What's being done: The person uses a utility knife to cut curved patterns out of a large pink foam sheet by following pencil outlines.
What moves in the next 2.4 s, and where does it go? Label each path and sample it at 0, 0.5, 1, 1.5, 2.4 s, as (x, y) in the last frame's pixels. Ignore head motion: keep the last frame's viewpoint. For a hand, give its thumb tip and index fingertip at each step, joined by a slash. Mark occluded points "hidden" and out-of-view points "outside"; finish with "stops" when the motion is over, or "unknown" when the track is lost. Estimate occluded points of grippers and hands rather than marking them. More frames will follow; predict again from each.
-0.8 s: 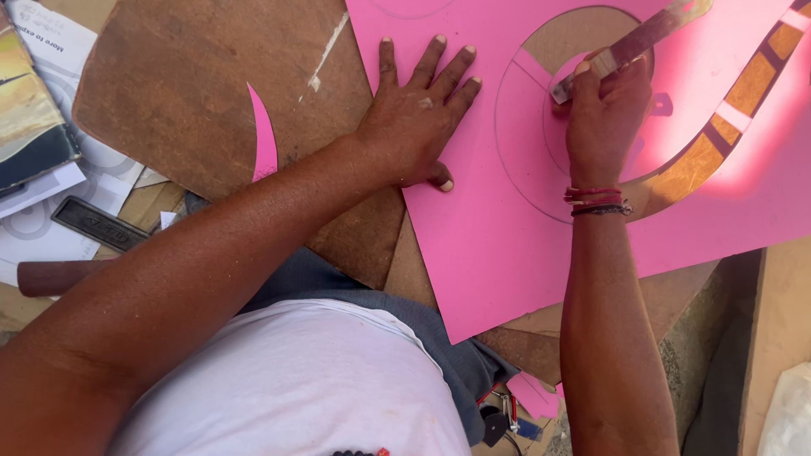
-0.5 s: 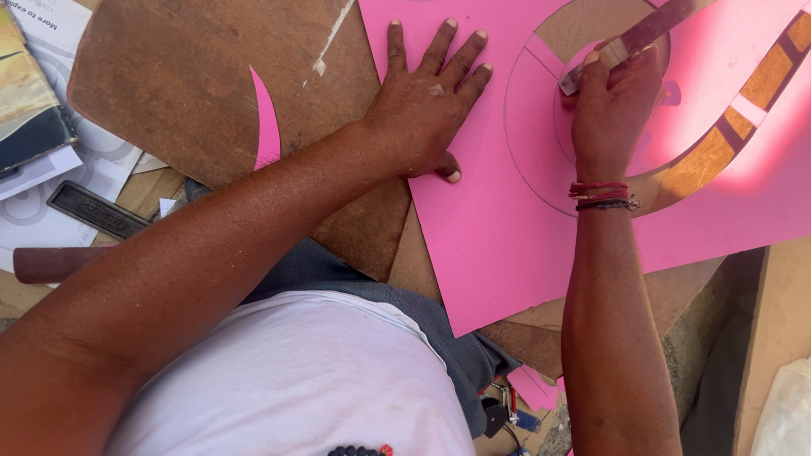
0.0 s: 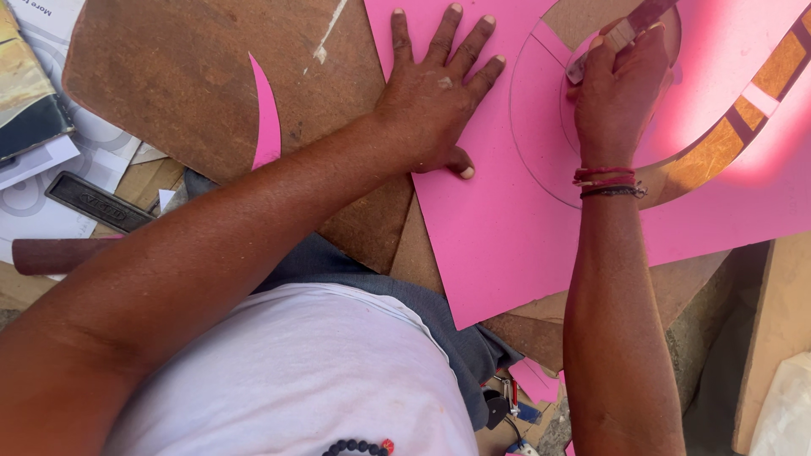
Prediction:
metal utility knife: (626, 33) (614, 19) (614, 29) (609, 51) (605, 91)
right hand: (605, 41)/(606, 38) (593, 38)/(590, 35) (590, 51)/(585, 49) (577, 73)/(575, 83) (579, 113)/(578, 119)

